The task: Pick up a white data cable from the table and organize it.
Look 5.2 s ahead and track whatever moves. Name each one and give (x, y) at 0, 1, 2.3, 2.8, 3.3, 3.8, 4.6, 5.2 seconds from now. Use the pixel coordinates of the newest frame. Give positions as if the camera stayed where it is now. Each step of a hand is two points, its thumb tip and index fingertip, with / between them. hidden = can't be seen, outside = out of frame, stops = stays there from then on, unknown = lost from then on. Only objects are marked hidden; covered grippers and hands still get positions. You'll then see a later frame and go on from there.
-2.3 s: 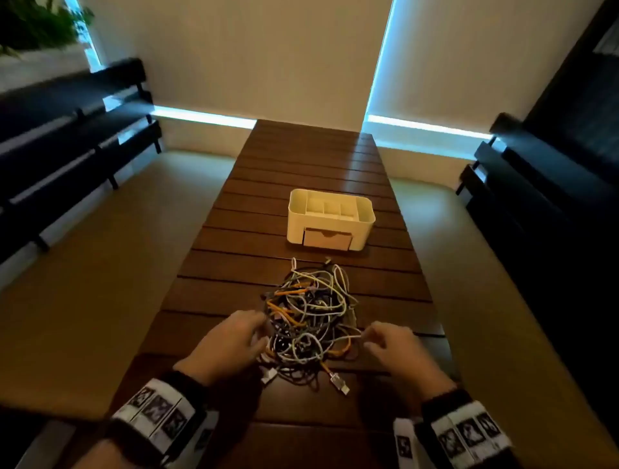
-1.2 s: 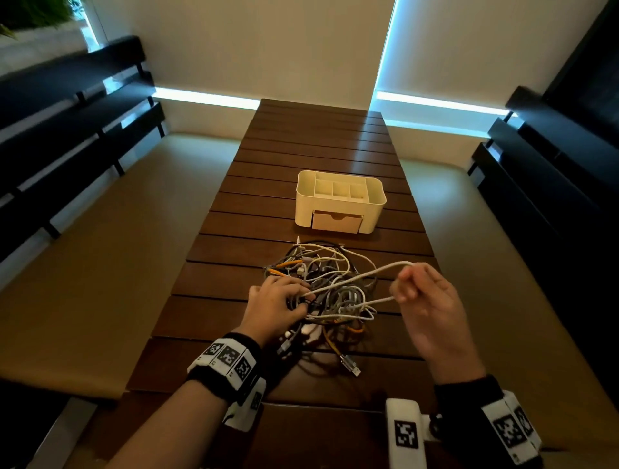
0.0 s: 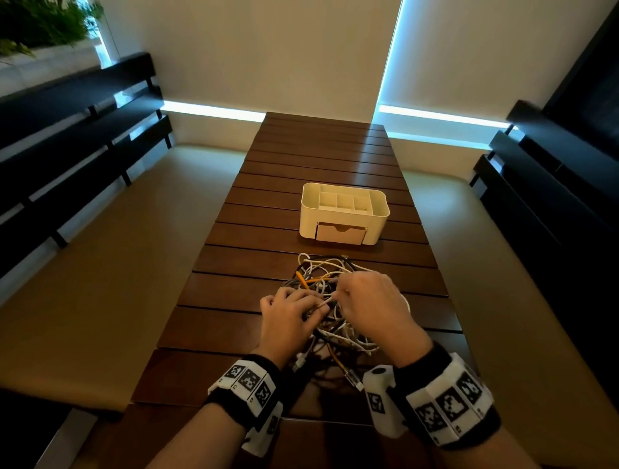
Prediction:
white data cable: (343, 334) (389, 313) (352, 331) (362, 340) (392, 329) (388, 336) (361, 349) (355, 362)
tangled pile of cables: (329, 305) (333, 309) (333, 316) (332, 316) (323, 319) (329, 316) (339, 322) (339, 318)
left hand: (328, 307)/(326, 309) (312, 318)/(316, 321) (309, 299)/(316, 285) (305, 295)/(311, 290) (306, 318)/(305, 312) (318, 301)/(317, 302) (331, 301)/(334, 274) (329, 317)/(328, 303)
right hand: (329, 284)/(334, 290) (308, 308)/(298, 263) (338, 291)/(336, 294) (372, 339)/(373, 350) (316, 310)/(302, 266) (330, 305)/(327, 298) (354, 287)/(350, 295) (341, 321)/(341, 329)

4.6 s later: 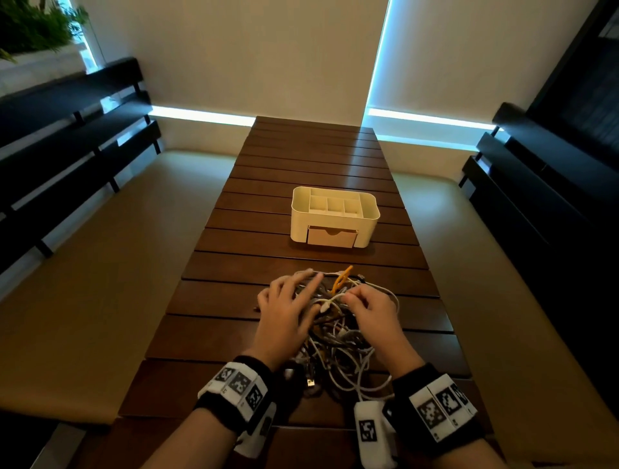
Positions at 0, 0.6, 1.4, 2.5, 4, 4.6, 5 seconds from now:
white data cable: (353, 353) (348, 366) (351, 354) (347, 345) (359, 307) (302, 249) (336, 352)
tangled pile of cables: (331, 327) (331, 323) (326, 331) (325, 330) (335, 328) (324, 314) (324, 312)
left hand: (322, 306)/(325, 278) (321, 322)/(320, 308) (331, 276)/(343, 255) (355, 281)/(353, 284) (375, 269)/(342, 294) (273, 170)/(281, 225) (292, 246)/(296, 227)
right hand: (345, 291)/(341, 299) (332, 325)/(332, 334) (328, 293)/(325, 298) (333, 282)/(338, 302) (355, 270)/(343, 289) (346, 312)/(343, 315) (351, 304)/(343, 302)

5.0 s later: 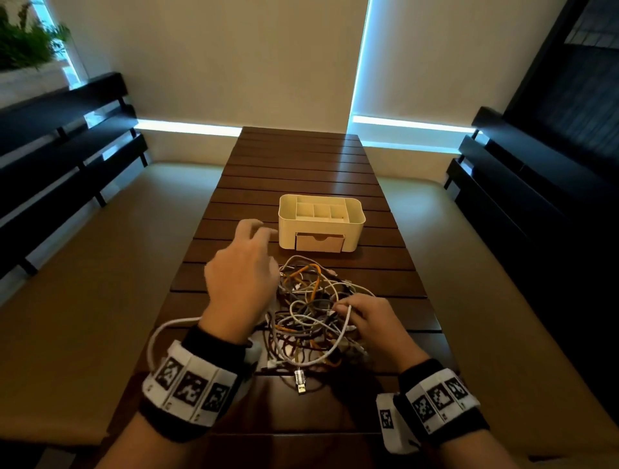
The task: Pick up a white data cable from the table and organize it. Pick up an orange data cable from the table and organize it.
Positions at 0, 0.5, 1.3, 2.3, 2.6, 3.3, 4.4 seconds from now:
white data cable: (324, 356) (338, 373) (301, 305) (260, 373) (250, 409) (299, 364) (297, 372)
left hand: (276, 253)/(280, 234) (372, 319)/(329, 327) (301, 220)/(298, 250) (229, 212)/(236, 255) (235, 234)/(225, 272) (323, 288)/(334, 283) (313, 262)/(345, 269)
right hand: (338, 307)/(330, 306) (334, 312)/(329, 318) (339, 298)/(337, 285) (327, 299)/(324, 299) (326, 383)/(324, 362) (328, 297)/(316, 293) (324, 289)/(334, 290)

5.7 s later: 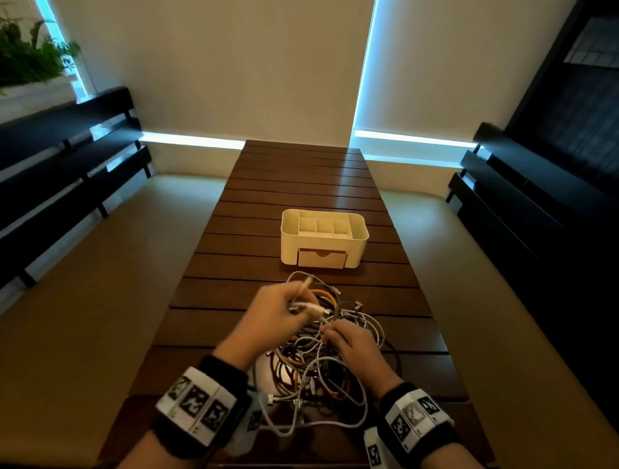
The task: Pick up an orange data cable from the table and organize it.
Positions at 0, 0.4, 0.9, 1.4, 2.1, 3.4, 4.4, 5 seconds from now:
white data cable: (295, 387) (301, 398) (309, 330) (275, 324) (293, 348) (291, 299) (299, 328) (311, 322)
tangled pile of cables: (319, 350) (324, 344) (322, 353) (313, 351) (325, 352) (332, 362) (342, 367) (345, 368)
left hand: (318, 311)/(320, 309) (325, 324)/(321, 321) (326, 263)/(327, 288) (262, 220)/(286, 249) (350, 330)/(342, 307) (317, 257)/(330, 266) (346, 321)/(329, 301) (339, 323)/(332, 335)
right hand: (326, 330)/(321, 337) (327, 330)/(318, 333) (321, 330)/(315, 329) (329, 332)/(322, 331) (335, 333)/(321, 334) (323, 329)/(321, 320) (342, 301)/(339, 306) (337, 306)/(338, 310)

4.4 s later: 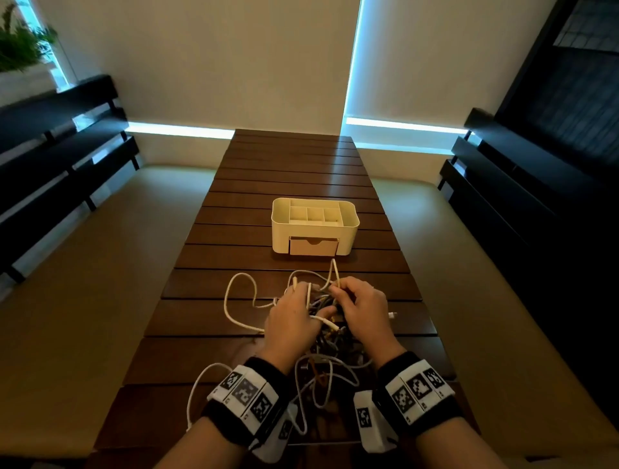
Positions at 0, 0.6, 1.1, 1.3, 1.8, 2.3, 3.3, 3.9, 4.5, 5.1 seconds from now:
white data cable: (290, 314) (301, 308) (314, 314) (306, 299) (288, 298) (238, 314) (294, 296) (288, 300) (187, 280) (304, 329)
tangled pile of cables: (327, 346) (329, 346) (329, 351) (316, 361) (316, 361) (316, 361) (316, 361) (316, 361) (319, 359) (320, 368)
left hand: (336, 306)/(319, 287) (329, 308)/(323, 319) (334, 344)/(317, 338) (332, 311)/(325, 306) (288, 269)/(294, 275) (223, 230)/(235, 219) (274, 257)/(313, 278) (271, 245)/(336, 263) (85, 206)/(90, 237) (328, 327)/(324, 320)
right hand: (332, 286)/(330, 292) (327, 292)/(328, 295) (351, 239)/(344, 248) (342, 250)/(338, 261) (342, 344)/(352, 355) (381, 356)/(376, 336) (283, 299)/(272, 289) (285, 299)/(295, 297) (358, 347)/(356, 344) (322, 311)/(329, 330)

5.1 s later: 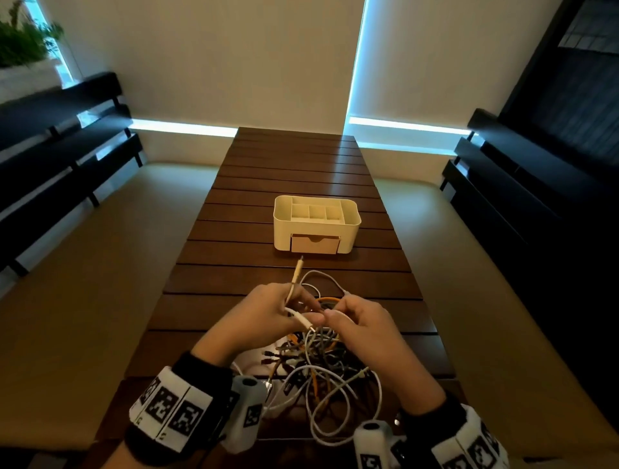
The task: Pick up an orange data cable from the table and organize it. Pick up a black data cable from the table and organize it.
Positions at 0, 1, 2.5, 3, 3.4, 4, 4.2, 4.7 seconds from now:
white data cable: (305, 324) (250, 333) (303, 294) (268, 250) (285, 270) (292, 287) (298, 267) (290, 281)
tangled pile of cables: (321, 360) (313, 352) (322, 346) (319, 342) stops
left hand: (329, 322)/(325, 315) (252, 272)/(264, 298) (303, 251)/(320, 265) (238, 193)/(260, 204) (270, 236)/(292, 247) (242, 256)/(270, 260) (280, 247)/(309, 250) (303, 260)/(343, 268)
right hand: (323, 306)/(329, 325) (315, 313)/(312, 303) (314, 326)/(318, 332) (320, 320)/(319, 299) (353, 263)/(317, 294) (368, 261)/(356, 251) (356, 262)/(347, 258) (317, 296)/(305, 274)

